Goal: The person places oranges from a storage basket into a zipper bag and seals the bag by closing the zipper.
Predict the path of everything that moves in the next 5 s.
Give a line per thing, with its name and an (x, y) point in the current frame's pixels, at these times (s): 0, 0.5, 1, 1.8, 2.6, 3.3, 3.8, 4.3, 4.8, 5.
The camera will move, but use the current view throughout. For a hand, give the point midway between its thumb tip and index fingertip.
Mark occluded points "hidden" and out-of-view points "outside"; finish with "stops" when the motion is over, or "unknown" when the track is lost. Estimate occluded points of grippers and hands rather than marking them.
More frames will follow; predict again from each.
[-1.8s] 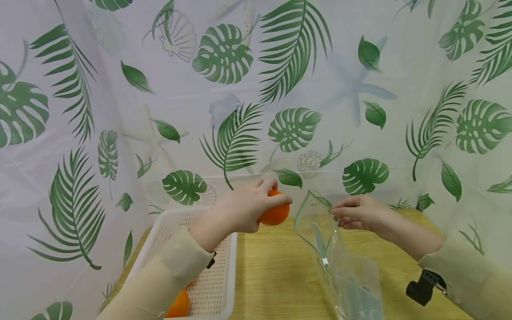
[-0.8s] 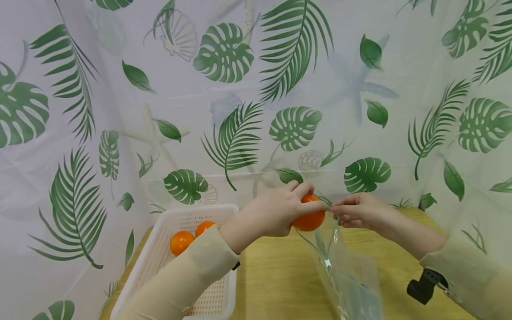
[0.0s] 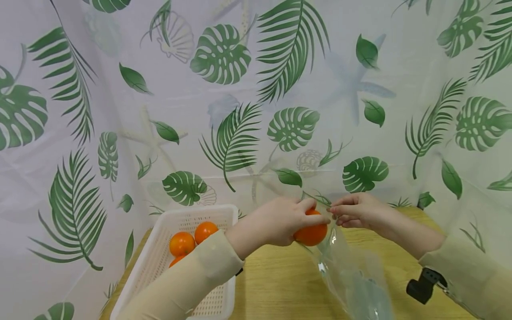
orange: (310, 228) (311, 233) (355, 277) stops
left hand: (316, 223) (317, 229) (312, 230) (303, 227) (286, 227) (273, 231) (263, 235) (251, 238) (240, 243) (237, 244)

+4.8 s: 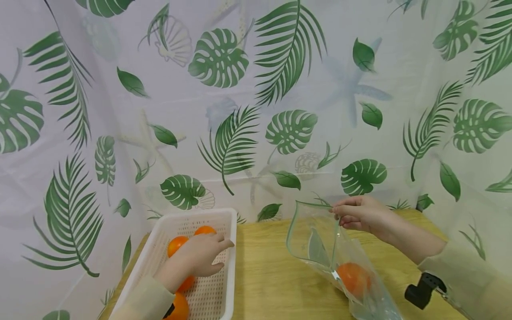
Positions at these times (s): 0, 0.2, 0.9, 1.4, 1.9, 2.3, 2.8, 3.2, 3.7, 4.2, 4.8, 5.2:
left hand: (238, 247) (236, 248) (222, 252) (206, 253) (197, 247) (197, 243) (199, 237) (200, 235) (201, 235) (201, 236) stops

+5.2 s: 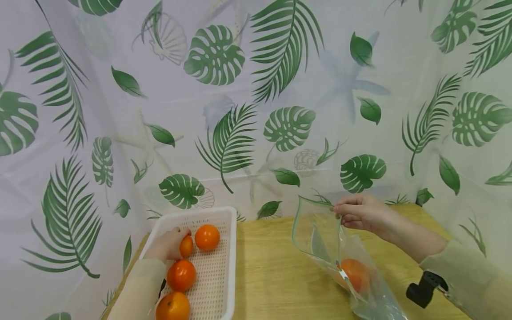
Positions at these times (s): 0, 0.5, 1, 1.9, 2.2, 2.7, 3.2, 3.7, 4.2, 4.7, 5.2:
orange: (182, 245) (182, 246) (181, 245) (187, 235) (193, 229) (208, 227) (221, 228) (230, 227) (239, 221) (254, 216) (270, 212)
left hand: (201, 238) (201, 238) (200, 238) (205, 231) (210, 226) (223, 223) (234, 224) (243, 223) (252, 218) (265, 215) (281, 212)

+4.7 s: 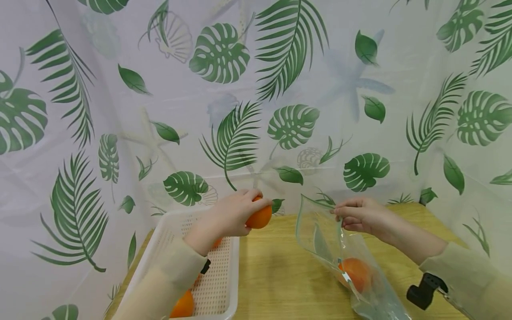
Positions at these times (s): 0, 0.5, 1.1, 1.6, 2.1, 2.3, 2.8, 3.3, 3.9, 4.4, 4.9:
orange: (258, 213) (274, 209) (294, 213) (305, 218) (310, 228) (310, 229) (313, 232) (313, 234) (332, 270) stops
left hand: (269, 213) (284, 209) (302, 212) (312, 217) (318, 227) (319, 226) (321, 229) (319, 232) (318, 234) (314, 232) (310, 233)

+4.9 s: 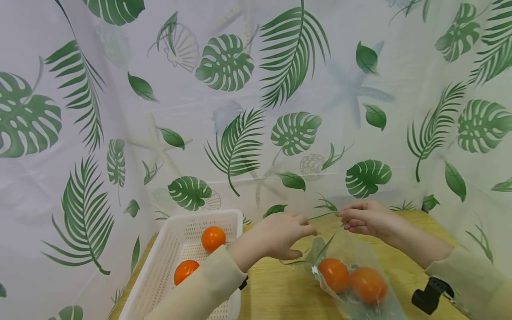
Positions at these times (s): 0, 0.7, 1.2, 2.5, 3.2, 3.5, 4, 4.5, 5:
left hand: (312, 238) (304, 238) (298, 238) (274, 242) (263, 244) (258, 244) (247, 241) (239, 242) (235, 240)

